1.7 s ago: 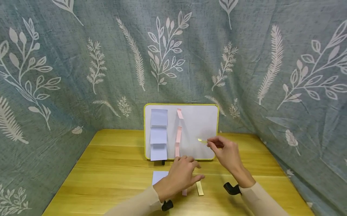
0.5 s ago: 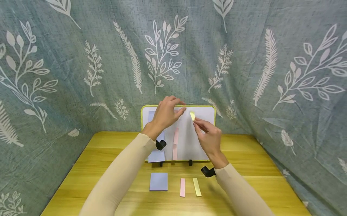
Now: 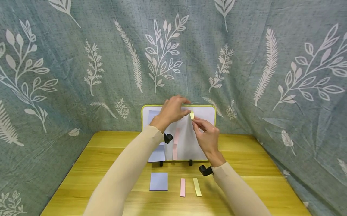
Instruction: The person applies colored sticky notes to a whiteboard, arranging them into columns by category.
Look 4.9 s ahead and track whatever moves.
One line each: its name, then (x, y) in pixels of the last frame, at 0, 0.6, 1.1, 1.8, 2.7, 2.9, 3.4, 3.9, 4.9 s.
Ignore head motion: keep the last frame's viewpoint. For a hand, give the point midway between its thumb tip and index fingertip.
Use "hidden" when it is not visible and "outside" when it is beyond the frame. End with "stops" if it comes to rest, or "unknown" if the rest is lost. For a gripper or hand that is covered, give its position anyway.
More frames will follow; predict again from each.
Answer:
left hand: (194, 108) (195, 109) (196, 109) (196, 107) (192, 109) (190, 115) (185, 136) (187, 156) (191, 176)
right hand: (196, 121) (195, 121) (195, 121) (194, 122) (195, 127) (196, 131) (199, 146) (198, 162) (198, 186)

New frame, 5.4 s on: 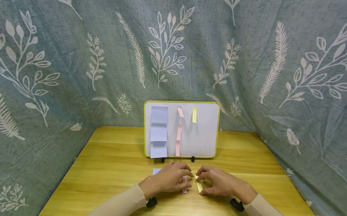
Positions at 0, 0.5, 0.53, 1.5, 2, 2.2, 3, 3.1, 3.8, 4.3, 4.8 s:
yellow sticky note strip: (199, 184) (199, 181) (199, 181) (199, 176) (199, 173) (199, 171) (199, 159) (199, 158) (199, 149) (200, 139) (199, 134)
left hand: (196, 178) (197, 181) (197, 181) (201, 180) (201, 179) (201, 179) (201, 180) (201, 180) (203, 173) (203, 159) (200, 142)

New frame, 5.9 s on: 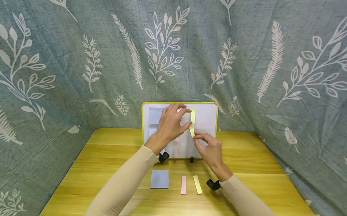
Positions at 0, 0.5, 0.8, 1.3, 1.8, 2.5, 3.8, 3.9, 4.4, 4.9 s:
left hand: (194, 117) (194, 117) (195, 117) (195, 117) (196, 117) (197, 115) (196, 119) (196, 119) (194, 124) (194, 131)
right hand: (198, 136) (197, 136) (197, 137) (196, 137) (195, 137) (195, 138) (196, 141) (196, 142) (198, 145) (198, 150)

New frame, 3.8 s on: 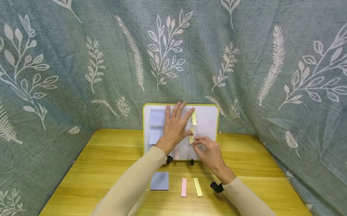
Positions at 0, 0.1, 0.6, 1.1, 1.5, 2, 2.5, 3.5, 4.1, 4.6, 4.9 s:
left hand: (197, 121) (197, 121) (196, 126) (195, 132) (193, 139) (192, 150) (191, 160) (193, 176) (193, 181) stops
right hand: (196, 143) (197, 144) (198, 147) (199, 152) (199, 158) (199, 167) (200, 176) (200, 186) (200, 187) (199, 186) (200, 183)

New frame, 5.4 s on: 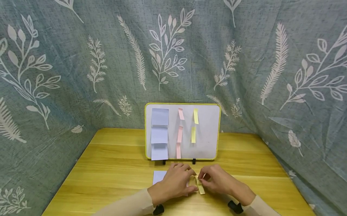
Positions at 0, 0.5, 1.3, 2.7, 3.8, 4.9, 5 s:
yellow sticky note strip: (199, 181) (198, 179) (199, 173) (200, 155) (196, 150) (193, 149) (193, 149)
left hand: (200, 179) (201, 180) (201, 180) (201, 181) (196, 156) (193, 141) (193, 141)
right hand: (202, 178) (202, 177) (204, 166) (207, 153) (202, 154) (200, 152) (199, 152)

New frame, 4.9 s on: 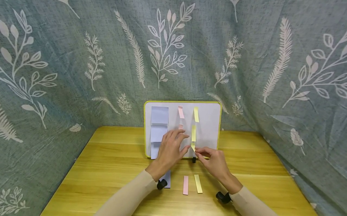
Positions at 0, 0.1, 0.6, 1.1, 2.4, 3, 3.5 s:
left hand: (193, 140) (193, 140) (195, 137) (196, 135) stops

